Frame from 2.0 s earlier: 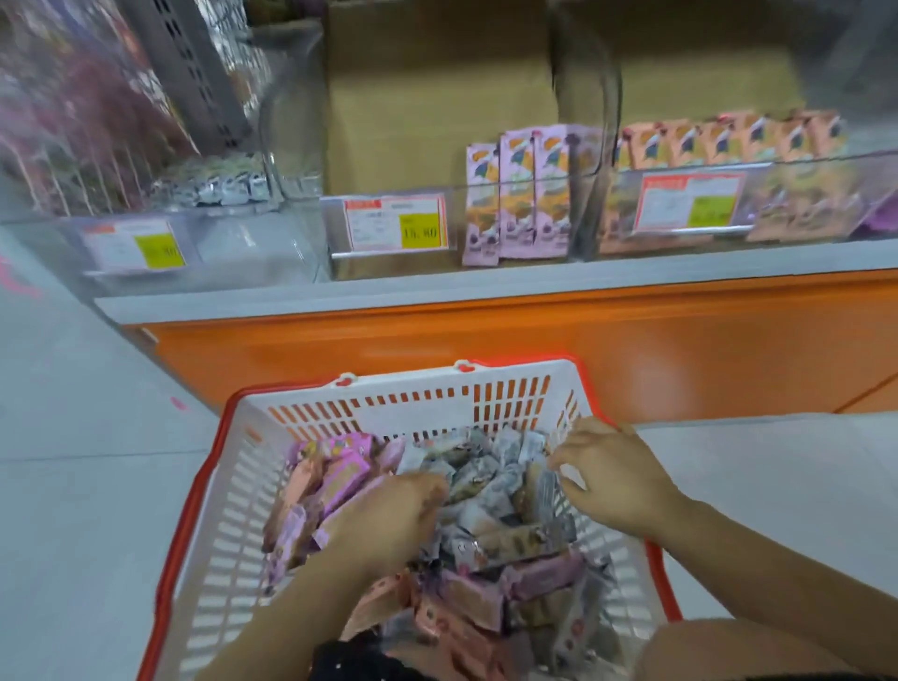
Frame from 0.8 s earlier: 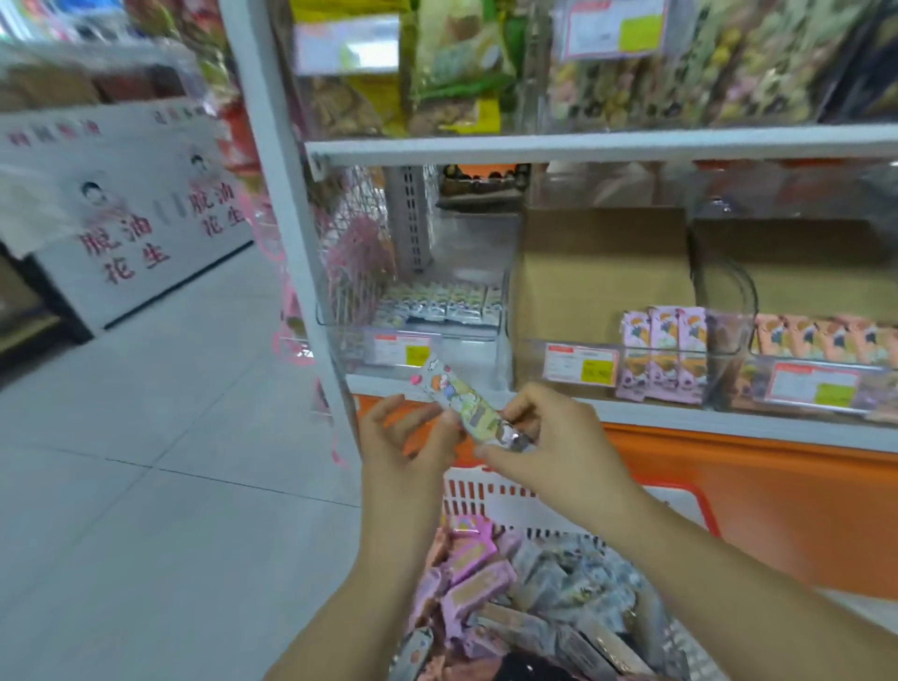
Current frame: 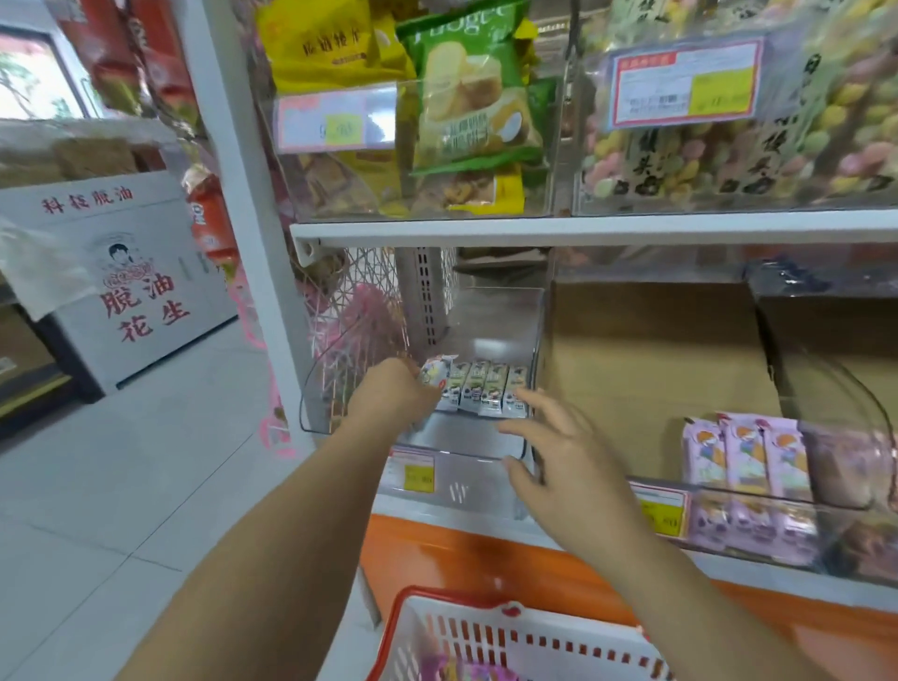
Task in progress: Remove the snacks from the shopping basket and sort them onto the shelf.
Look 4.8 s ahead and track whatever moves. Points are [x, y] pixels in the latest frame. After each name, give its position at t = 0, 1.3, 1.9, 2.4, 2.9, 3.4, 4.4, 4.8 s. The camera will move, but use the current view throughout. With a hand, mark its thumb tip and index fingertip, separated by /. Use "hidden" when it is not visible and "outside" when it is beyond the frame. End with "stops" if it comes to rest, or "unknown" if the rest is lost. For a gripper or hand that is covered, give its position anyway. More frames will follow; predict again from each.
silver snack packet: [436, 374] [401, 401] [401, 401] [401, 401] hidden hidden hidden hidden
silver snack packet: hidden hidden hidden outside outside [519, 519] [442, 426] hidden
left hand: [430, 391]/[416, 399] outside outside outside outside/[498, 608] [556, 560]/[508, 513] [420, 420]/[417, 429] [441, 430]/[429, 441]
right hand: [506, 461]/[495, 430] outside outside outside outside [584, 581]/[558, 579] [564, 517]/[552, 499] [561, 516]/[551, 501]

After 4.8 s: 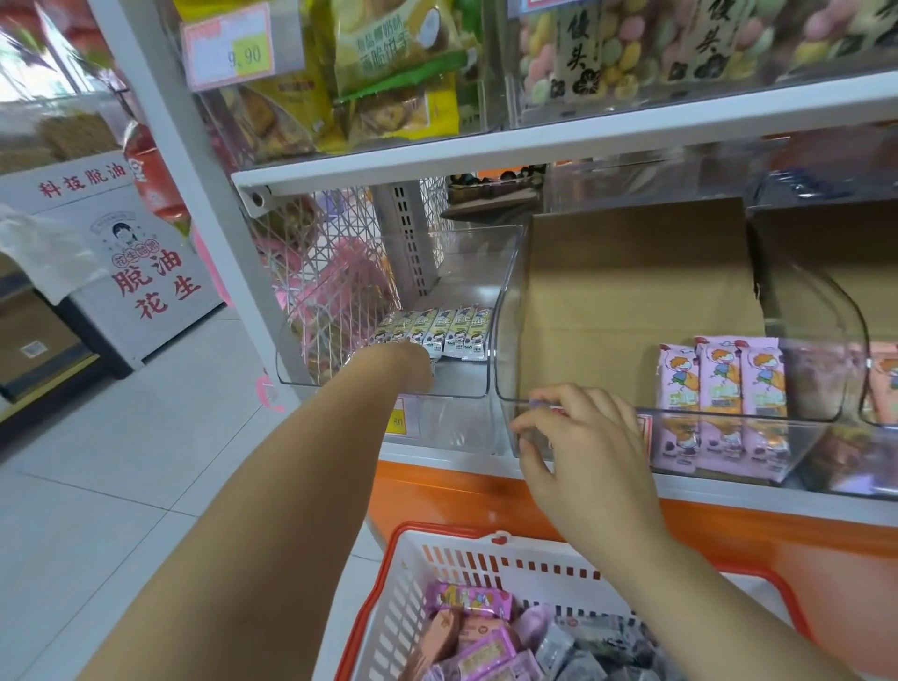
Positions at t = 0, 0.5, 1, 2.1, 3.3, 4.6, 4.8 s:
silver snack packet: hidden hidden outside outside [445, 372] hidden hidden
left hand: [421, 376]/[409, 388] [417, 436]/[436, 415] outside/[473, 641] [485, 671]/[503, 643] [440, 383]/[412, 381] [448, 579]/[464, 560] [511, 662]/[496, 625]
right hand: [526, 448]/[515, 434] [545, 554]/[525, 548] outside outside [488, 355]/[466, 311] [606, 663]/[575, 634] outside

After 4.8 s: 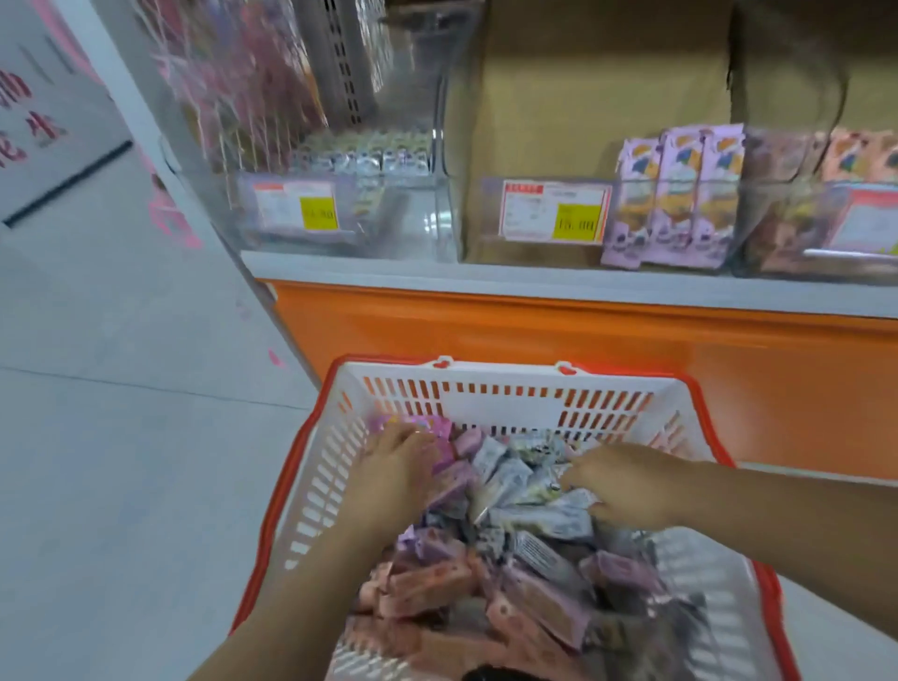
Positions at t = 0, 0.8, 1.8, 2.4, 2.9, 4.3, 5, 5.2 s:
silver snack packet: hidden [539, 480] [385, 292] [341, 29] [399, 199] [391, 206] stops
left hand: [451, 457]/[437, 436] [440, 497]/[433, 428] [386, 296]/[392, 279] [359, 70]/[321, 52] [415, 191]/[372, 194] [320, 240]/[349, 222] [418, 486]/[418, 439] [417, 483]/[417, 436]
right hand: [586, 500]/[557, 478] [540, 475]/[535, 453] [415, 289]/[403, 325] [477, 118]/[443, 91] [446, 164]/[408, 94] [463, 324]/[437, 321] [514, 461]/[467, 440] [516, 456]/[473, 445]

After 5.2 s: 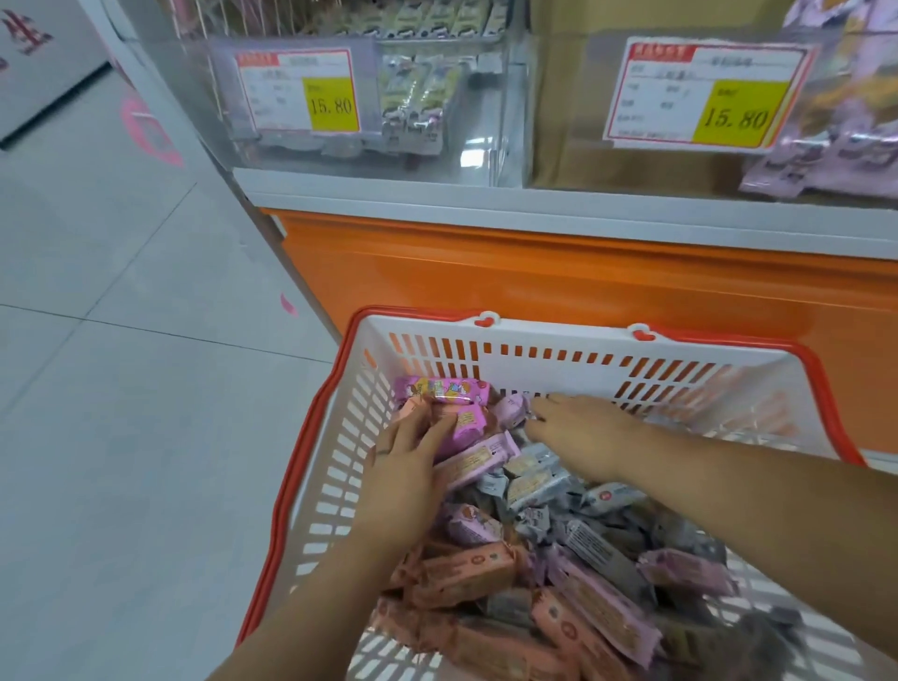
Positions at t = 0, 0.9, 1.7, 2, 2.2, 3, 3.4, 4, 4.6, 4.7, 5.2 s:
silver snack packet: hidden [553, 317] outside outside [477, 39] [477, 84] [479, 113] stops
bright pink snack packet: [460, 425] [460, 425] [460, 425] [460, 425] [460, 425] [460, 425] [460, 425] [460, 425] [500, 421] [525, 392] outside
left hand: [450, 457]/[450, 403] [481, 355]/[443, 302] outside outside [470, 30]/[434, 34] [469, 35]/[484, 24] [395, 209]/[432, 176] [463, 454]/[448, 412] [505, 462]/[503, 420] [513, 435]/[534, 411] outside
right hand: [566, 432]/[515, 415] [633, 210]/[617, 288] [611, 29]/outside [616, 29]/outside [614, 91]/[595, 66] [606, 85]/[578, 65] [587, 308]/[559, 292] [504, 456]/[474, 384] [502, 391]/[505, 398] [524, 356]/[549, 373] outside

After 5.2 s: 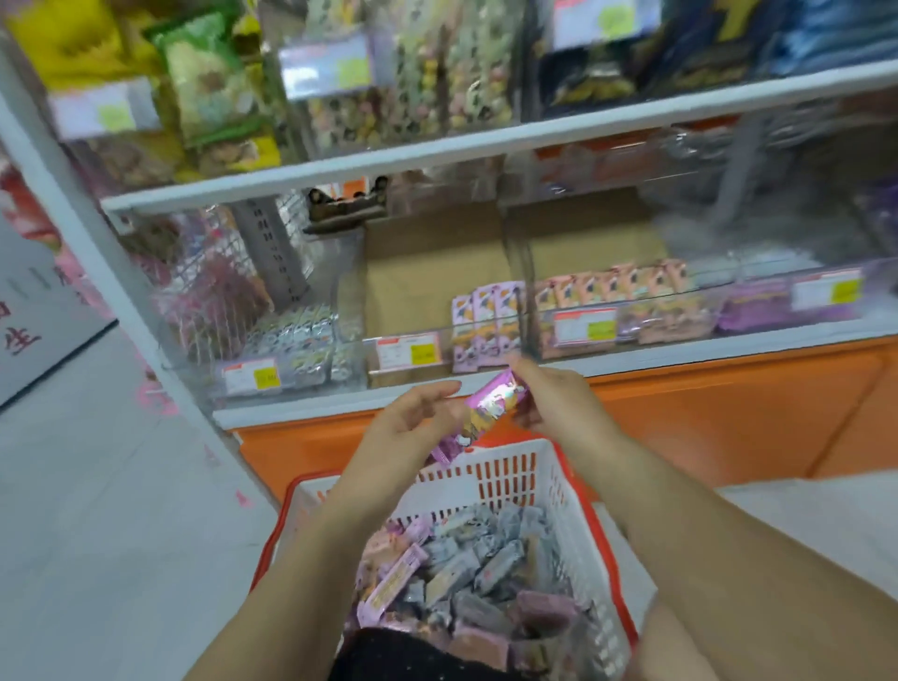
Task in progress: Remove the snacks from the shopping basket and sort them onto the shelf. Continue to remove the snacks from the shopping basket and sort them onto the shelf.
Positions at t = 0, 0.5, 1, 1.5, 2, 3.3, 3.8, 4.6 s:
bright pink snack packet: [480, 414] [618, 312] [770, 243] [717, 226] hidden hidden hidden hidden
pale purple snack packet: [544, 608] [544, 608] [544, 608] [544, 608] [544, 608] [544, 608] [525, 605] [414, 418]
left hand: [463, 408]/[468, 389] [616, 318]/[628, 322] [677, 278]/[688, 268] [646, 275]/[640, 255] [641, 272]/[642, 252] [408, 562]/[412, 526] [398, 594]/[401, 552] [388, 422]/[415, 432]
right hand: [502, 354]/[503, 396] [619, 311]/[636, 307] [757, 275]/[780, 247] [721, 238]/[727, 233] [703, 265]/[696, 268] [514, 557]/[506, 567] [506, 607]/[498, 602] [410, 420]/[396, 408]

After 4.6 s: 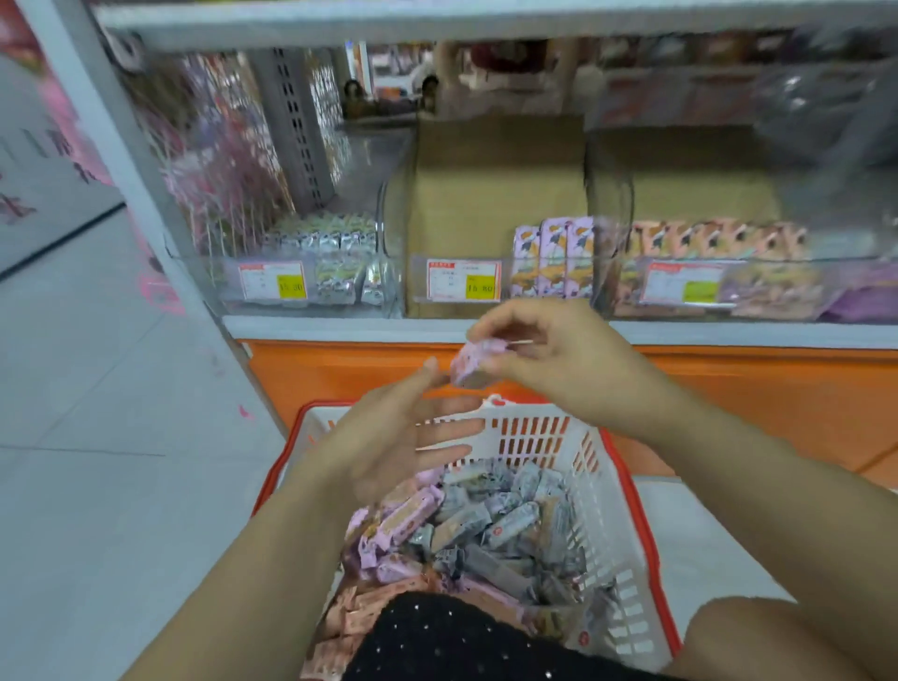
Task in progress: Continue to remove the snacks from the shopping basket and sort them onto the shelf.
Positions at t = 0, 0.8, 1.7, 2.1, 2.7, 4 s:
pale purple snack packet: [480, 359] [513, 339] [500, 233] [531, 251] hidden [504, 253]
left hand: [441, 360]/[468, 376] [488, 332]/[494, 308] [509, 238]/[482, 222] [541, 243]/[559, 207] [567, 245]/[571, 216] [376, 504]/[388, 504]
right hand: [476, 362]/[466, 344] [508, 313]/[509, 279] [579, 280]/[595, 235] [577, 290]/[587, 248] [558, 309]/[571, 260] [490, 520]/[484, 505]

